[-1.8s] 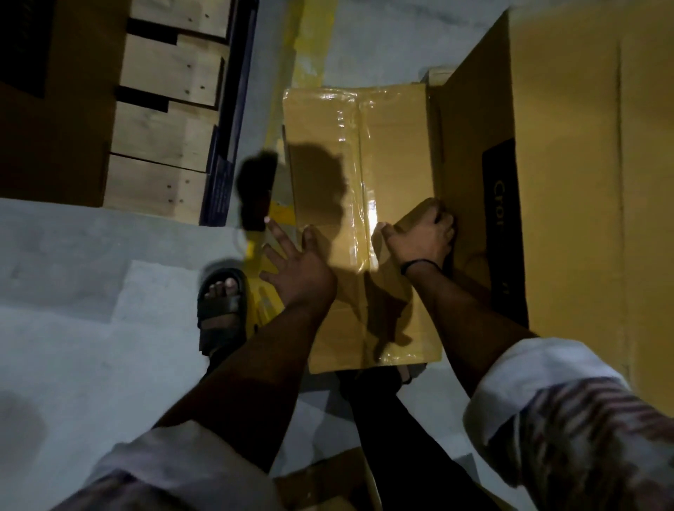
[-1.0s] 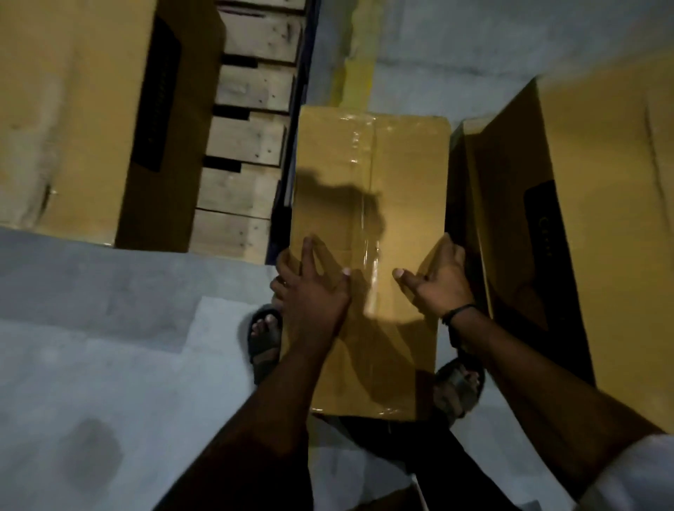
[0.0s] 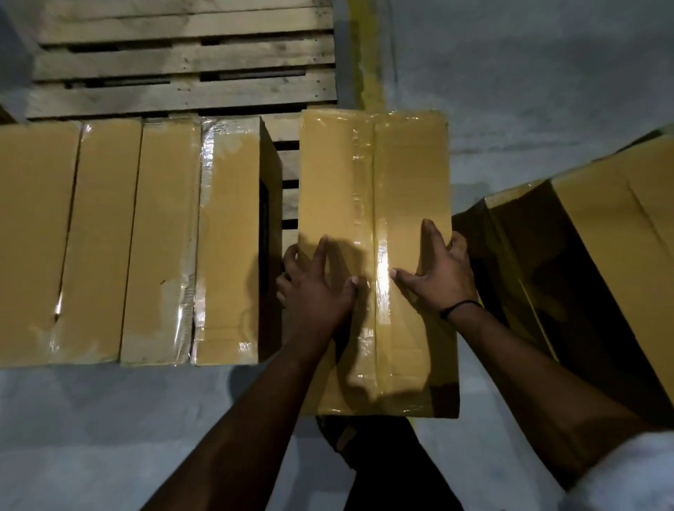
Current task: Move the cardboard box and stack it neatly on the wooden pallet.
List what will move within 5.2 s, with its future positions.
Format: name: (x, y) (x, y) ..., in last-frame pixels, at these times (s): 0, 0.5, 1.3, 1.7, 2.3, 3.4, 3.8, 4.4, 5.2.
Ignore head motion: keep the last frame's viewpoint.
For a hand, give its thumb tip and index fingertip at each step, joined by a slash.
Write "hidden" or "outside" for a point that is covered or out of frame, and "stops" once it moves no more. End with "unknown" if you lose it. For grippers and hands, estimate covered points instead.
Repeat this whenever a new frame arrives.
taped brown cardboard box: (377, 261) (331, 247) (331, 240) (334, 236) (331, 230) (317, 227) (303, 226) stops
left hand: (358, 277)/(323, 235) (277, 268)/(256, 219) (273, 385)/(266, 301) (268, 375)/(260, 310) (287, 370)/(262, 299) (262, 366)/(233, 295) (240, 364)/(205, 291) (12, 456)/outside (672, 353)/(472, 138)
right hand: (392, 272)/(430, 220) (344, 250)/(366, 199) (337, 300)/(375, 260) (337, 305)/(377, 266) (348, 286)/(392, 255) (315, 283)/(366, 256) (274, 306)/(318, 259) (56, 368)/(172, 242) outside

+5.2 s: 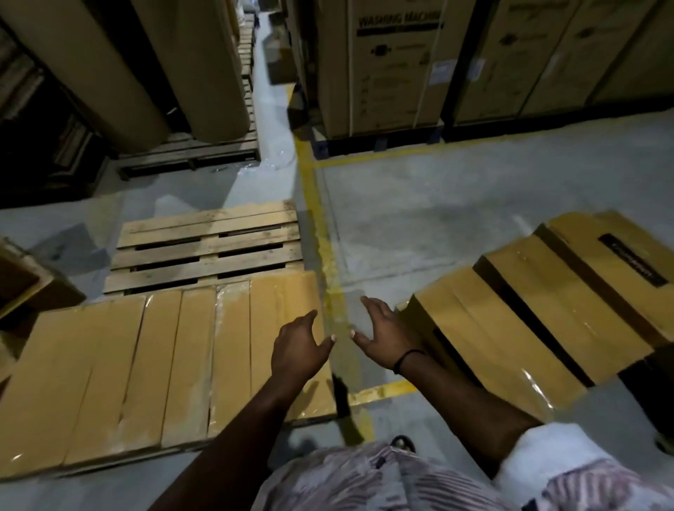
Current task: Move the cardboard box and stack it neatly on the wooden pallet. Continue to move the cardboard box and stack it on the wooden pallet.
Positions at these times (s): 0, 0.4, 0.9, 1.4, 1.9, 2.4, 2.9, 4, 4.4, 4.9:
taped brown cardboard box: (492, 342) (492, 342) (492, 342) (492, 342) (492, 342) (492, 342) (492, 342) (492, 342) (466, 371) (444, 348)
left hand: (335, 335)/(313, 308) (367, 299)/(347, 278) (342, 218)/(326, 215) (338, 153)/(324, 157) (375, 111)/(369, 106) (410, 99)/(417, 97) (415, 123)/(431, 128) (491, 254)/(503, 263) (492, 308)/(513, 319) (460, 289)/(493, 306)
right hand: (350, 328)/(363, 295) (385, 281)/(395, 253) (358, 213)/(362, 195) (345, 157)/(351, 147) (380, 110)/(389, 105) (425, 107)/(443, 111) (418, 145)/(428, 164) (464, 274)/(461, 296) (471, 326)/(467, 348) (458, 305)/(445, 332)

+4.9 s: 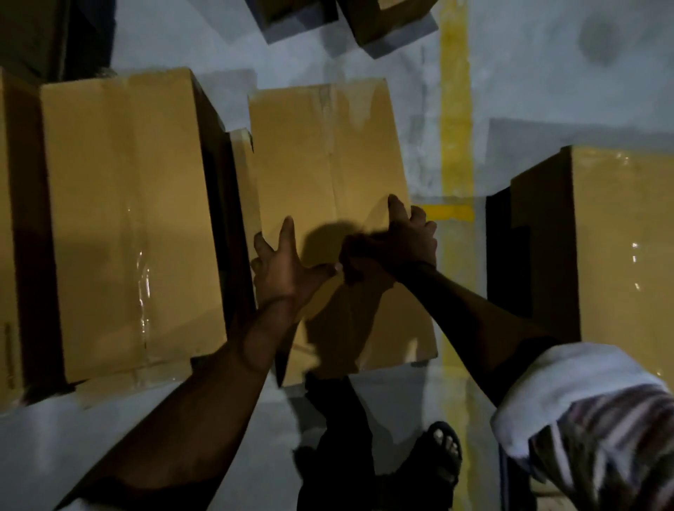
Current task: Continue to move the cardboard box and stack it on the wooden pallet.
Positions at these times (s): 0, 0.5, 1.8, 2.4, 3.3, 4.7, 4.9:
taped brown cardboard box: (339, 227) (450, 403) outside outside outside outside outside
left hand: (339, 265)/(286, 216) (474, 459)/(406, 387) outside outside outside outside outside
right hand: (353, 238)/(396, 196) (479, 417)/(519, 365) outside outside outside outside outside

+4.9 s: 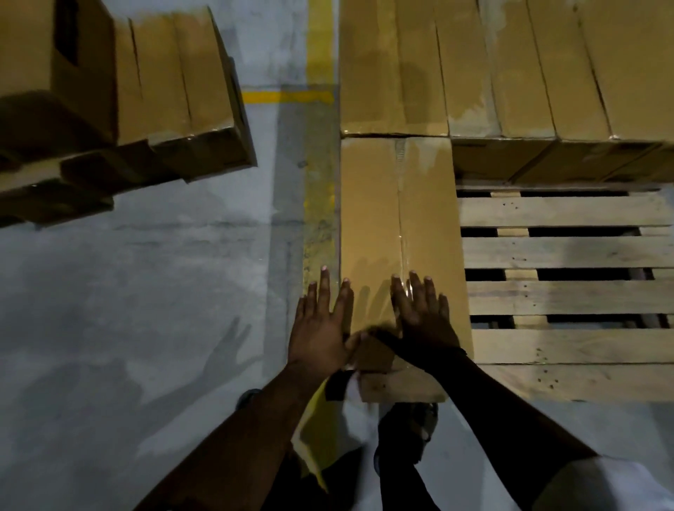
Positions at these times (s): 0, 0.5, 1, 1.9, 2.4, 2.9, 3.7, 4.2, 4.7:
taped brown cardboard box: (44, 65) (44, 65) (44, 65) (44, 65) (44, 65) (54, 54) (76, 42) outside (24, 1)
left hand: (367, 329)/(345, 277) (127, 353)/(73, 285) outside outside outside outside outside outside unknown
right hand: (371, 328)/(398, 277) (117, 312)/(178, 238) outside outside outside outside outside outside unknown

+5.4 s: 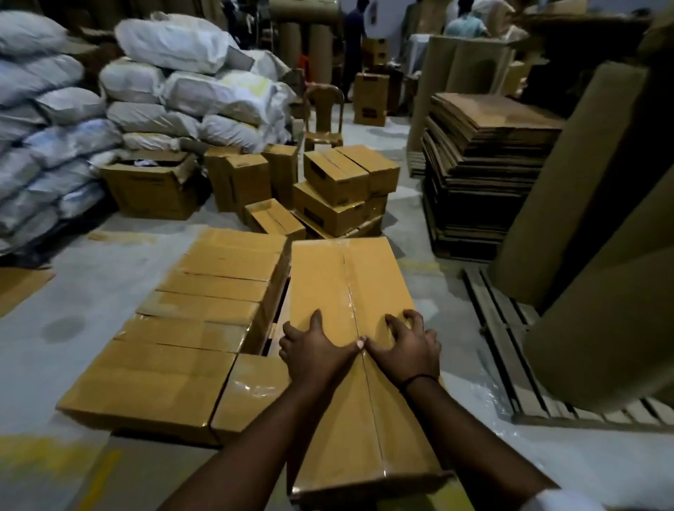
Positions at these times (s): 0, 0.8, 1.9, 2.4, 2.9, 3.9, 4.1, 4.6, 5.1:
taped brown cardboard box: (358, 353) (394, 294) (350, 280) (331, 309) (317, 331) (317, 331) (317, 331) (308, 324) (308, 324)
left hand: (364, 337)/(315, 313) (403, 273)/(359, 275) (352, 261)/(321, 277) unknown
right hand: (365, 337)/(387, 321) (401, 272)/(402, 259) (351, 263)/(346, 254) unknown

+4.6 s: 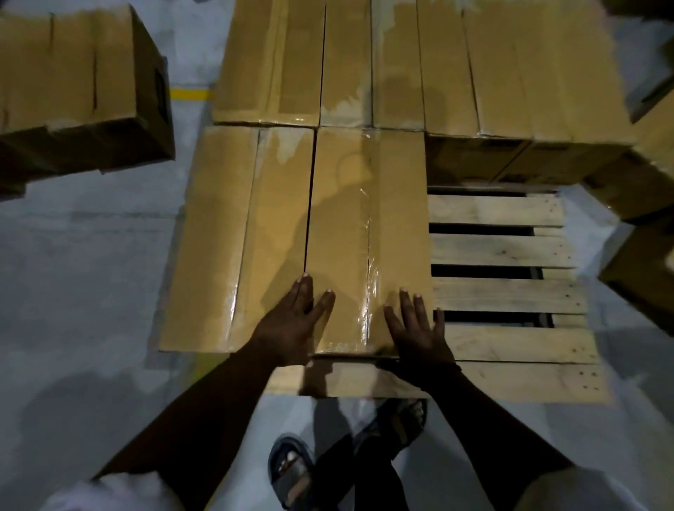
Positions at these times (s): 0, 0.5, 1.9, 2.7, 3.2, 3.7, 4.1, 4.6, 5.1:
left hand: (319, 360)/(330, 286) (421, 446)/(429, 332) unknown
right hand: (375, 364)/(391, 309) (462, 427)/(476, 318) unknown

